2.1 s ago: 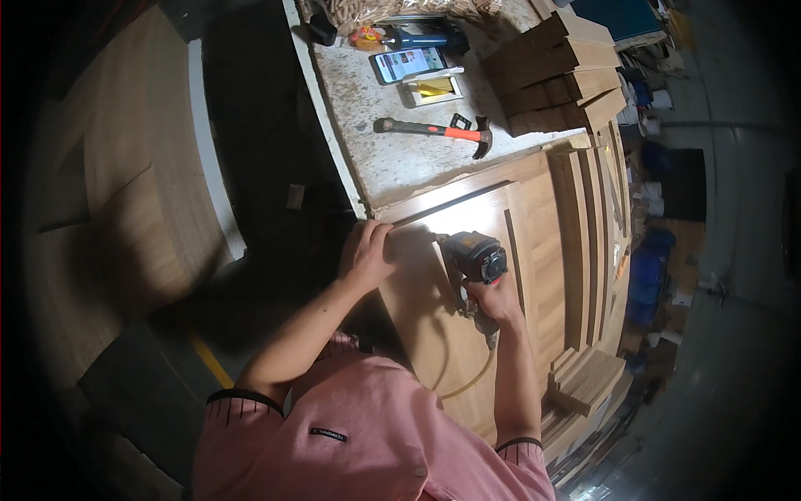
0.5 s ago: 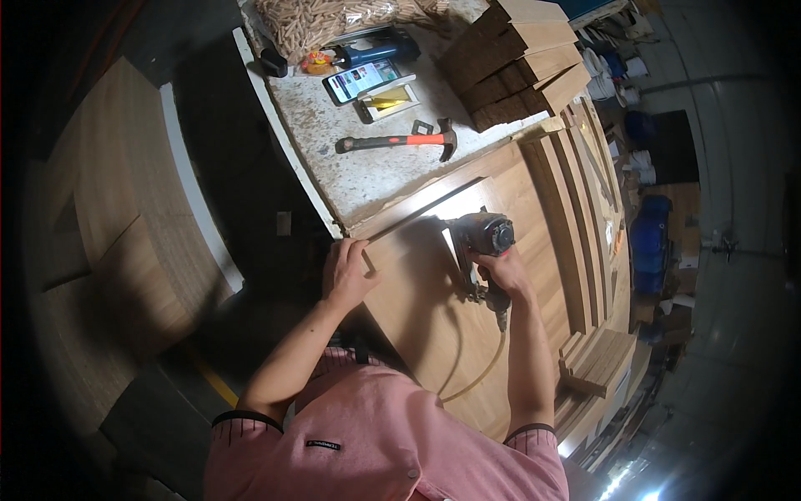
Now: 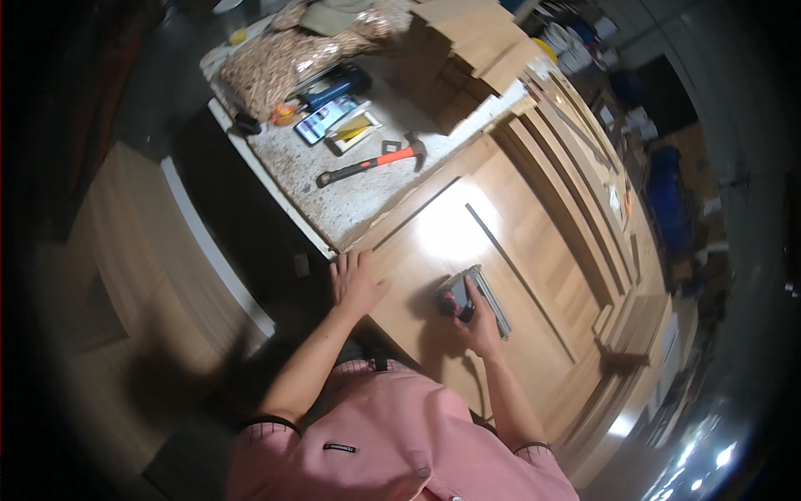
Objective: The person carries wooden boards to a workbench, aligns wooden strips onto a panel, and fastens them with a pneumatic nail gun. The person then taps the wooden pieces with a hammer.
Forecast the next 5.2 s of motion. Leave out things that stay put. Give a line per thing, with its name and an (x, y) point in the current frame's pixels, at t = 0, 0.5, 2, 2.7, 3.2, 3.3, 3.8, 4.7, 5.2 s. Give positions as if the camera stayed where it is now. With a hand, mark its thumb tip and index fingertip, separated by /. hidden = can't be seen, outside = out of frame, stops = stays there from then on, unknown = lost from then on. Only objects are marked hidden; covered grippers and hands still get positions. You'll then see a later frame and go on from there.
grey pneumatic nail gun: (471, 298) (473, 328) (568, 407) stops
short wooden strip: hidden (613, 315) (613, 315) (596, 329) (544, 392) (542, 389) (542, 386) (543, 386) (548, 388)
left hand: (384, 278)/(368, 251) (398, 256)/(381, 233) (387, 305)/(375, 281) (431, 349)/(429, 333) (536, 378)/(550, 375) (539, 383)/(549, 382) (555, 352)/(564, 361) (555, 359)/(562, 362) (542, 394)/(554, 374)
right hand: (455, 319)/(469, 276) (445, 337)/(469, 308) (611, 380)/(616, 375) (574, 348)/(584, 347) (509, 411)/(523, 410) (503, 413)/(518, 412) (506, 410)/(524, 408) (511, 409)/(525, 404) (522, 414)/(533, 408)

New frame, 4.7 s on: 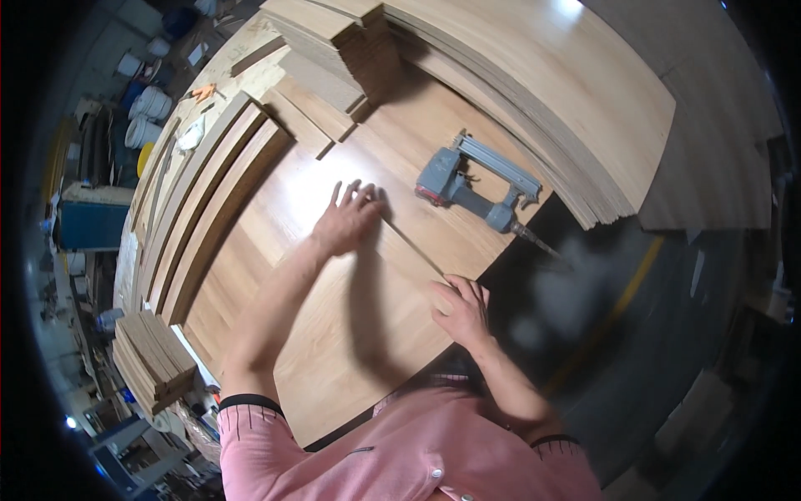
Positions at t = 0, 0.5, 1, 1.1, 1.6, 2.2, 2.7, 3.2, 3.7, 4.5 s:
grey pneumatic nail gun: (473, 187) (473, 187) (443, 168) (431, 148) (353, 201) (356, 197) (407, 218) (462, 282) (466, 307) (439, 282)
short wooden strip: (408, 254) (405, 255) (407, 248) (411, 244) (397, 238) (400, 235) (404, 241) (409, 257) (409, 250) (414, 250)
left hand: (369, 228)/(380, 205) (423, 255)/(391, 233) (419, 240)/(389, 228) (420, 241)/(390, 228) (421, 235)/(397, 227) (420, 234)/(399, 227) (451, 267)/(417, 264) (466, 282)/(440, 303) (467, 275)/(438, 301) (466, 272)/(442, 300)
right hand: (437, 307)/(436, 283) (457, 281)/(456, 254) (448, 182)/(431, 139) (442, 173)/(420, 144) (363, 202)/(342, 194) (376, 194)/(346, 187) (442, 217)/(412, 206) (489, 270)/(454, 260) (489, 290)/(460, 281) (449, 258)/(429, 254)

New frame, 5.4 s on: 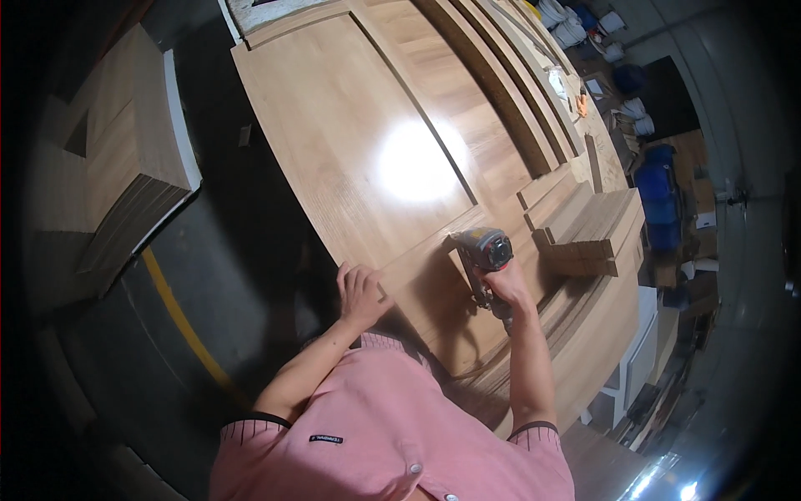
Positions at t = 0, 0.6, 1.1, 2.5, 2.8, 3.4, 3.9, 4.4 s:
grey pneumatic nail gun: (483, 254) (482, 254) (514, 237) (510, 262) stops
long wooden strip: (503, 73) (503, 73) (503, 73) (503, 73) (492, 58) (374, 71) (272, 119) (268, 118)
left hand: (388, 293)/(380, 271) (387, 293)/(380, 273) (369, 290)/(365, 262) (283, 174)/(279, 187) (279, 195)/(268, 203) (282, 97)/(285, 113) (266, 108)/(255, 125) (260, 107)/(258, 121)
right hand: (474, 268)/(477, 257) (474, 267)/(478, 256) (503, 249)/(524, 228) (489, 148)/(512, 140) (498, 118)/(518, 110) (399, 194)/(423, 177) (326, 258)/(344, 237) (326, 246)/(341, 232)

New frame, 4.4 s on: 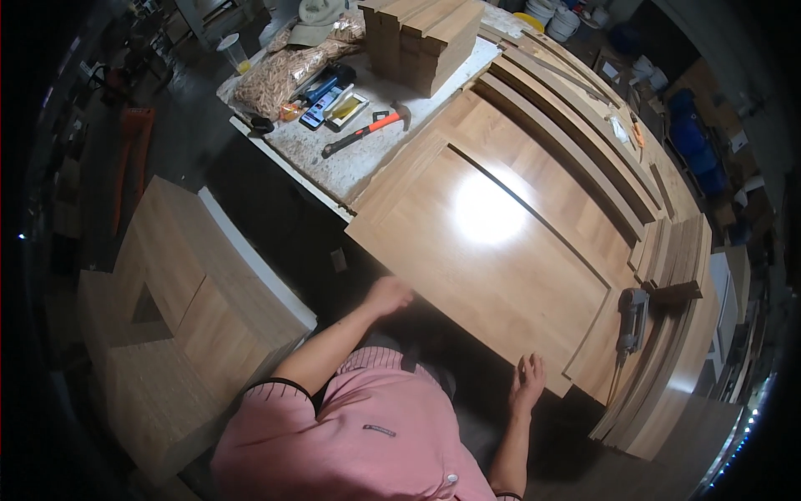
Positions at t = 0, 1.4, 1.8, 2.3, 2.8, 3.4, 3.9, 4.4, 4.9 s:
grey pneumatic nail gun: (632, 318) (632, 318) (632, 318) (632, 318) (632, 318) (632, 318) (633, 316) (632, 336) (565, 411)
long wooden strip: (444, 303) (464, 316) (452, 307) (454, 309) (473, 322) (496, 338) stops
left hand: (411, 281)/(409, 290) (342, 226)/(338, 218) (356, 229)/(351, 218) (350, 240)/(364, 218) (414, 294)/(436, 268) (529, 375)/(549, 368) (527, 374)/(545, 368) (528, 379)/(543, 371) (533, 381)/(548, 373)
right hand: (514, 370)/(525, 358) (550, 383)/(557, 381) (558, 386)/(561, 385) (558, 385)/(561, 384) (548, 380)/(554, 380) (545, 381)/(553, 381) (617, 334)/(634, 324) (625, 346)/(641, 331) (551, 418)/(566, 403)

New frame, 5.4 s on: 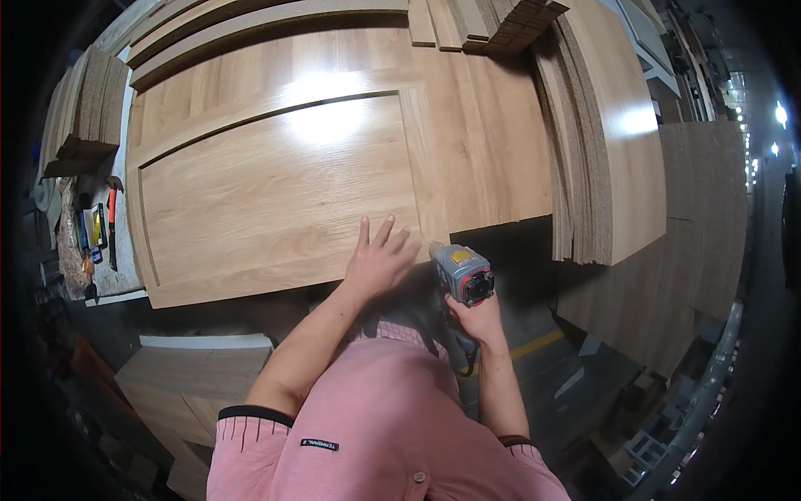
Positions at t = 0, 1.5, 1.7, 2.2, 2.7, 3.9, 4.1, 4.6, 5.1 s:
grey pneumatic nail gun: (464, 278) (164, 332) (168, 329) (170, 328) (163, 329) (194, 343) (200, 335) (204, 326) (212, 323)
long wooden strip: (298, 273) (259, 281) stops
left hand: (410, 261)/(417, 242) (176, 307)/(159, 267) (175, 305)/(158, 267) (174, 307)/(159, 268) (175, 308)/(159, 269) (186, 314)/(173, 275) (211, 303)/(200, 266) stops
right hand: (447, 299)/(463, 261) (163, 348)/(168, 308) (166, 344)/(170, 307) (166, 339)/(174, 310) (160, 337)/(169, 306) (191, 355)/(200, 320) (197, 348)/(204, 312) (197, 334)/(209, 303) (204, 338)/(222, 302)

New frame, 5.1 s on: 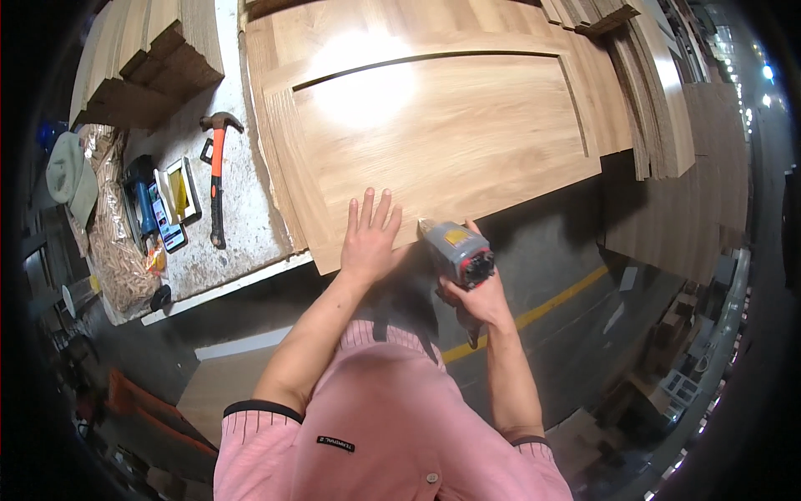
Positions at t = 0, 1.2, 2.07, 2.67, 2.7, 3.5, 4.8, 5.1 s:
grey pneumatic nail gun: (459, 254) (534, 222) (580, 206) (578, 200) (578, 200) (597, 192) (617, 106) (630, 123)
left hand: (407, 245)/(398, 205) (474, 221)/(471, 191) (524, 200)/(519, 177) (523, 199)/(520, 175) (523, 199)/(520, 175) (522, 200)/(518, 177) (520, 200)/(509, 176) (485, 199)/(449, 216)
right hand: (444, 279)/(466, 228) (518, 247)/(529, 201) (564, 228)/(572, 194) (562, 222)/(568, 191) (563, 221)/(569, 191) (584, 210)/(586, 189) (599, 108)/(605, 87) (549, 168)/(541, 144)

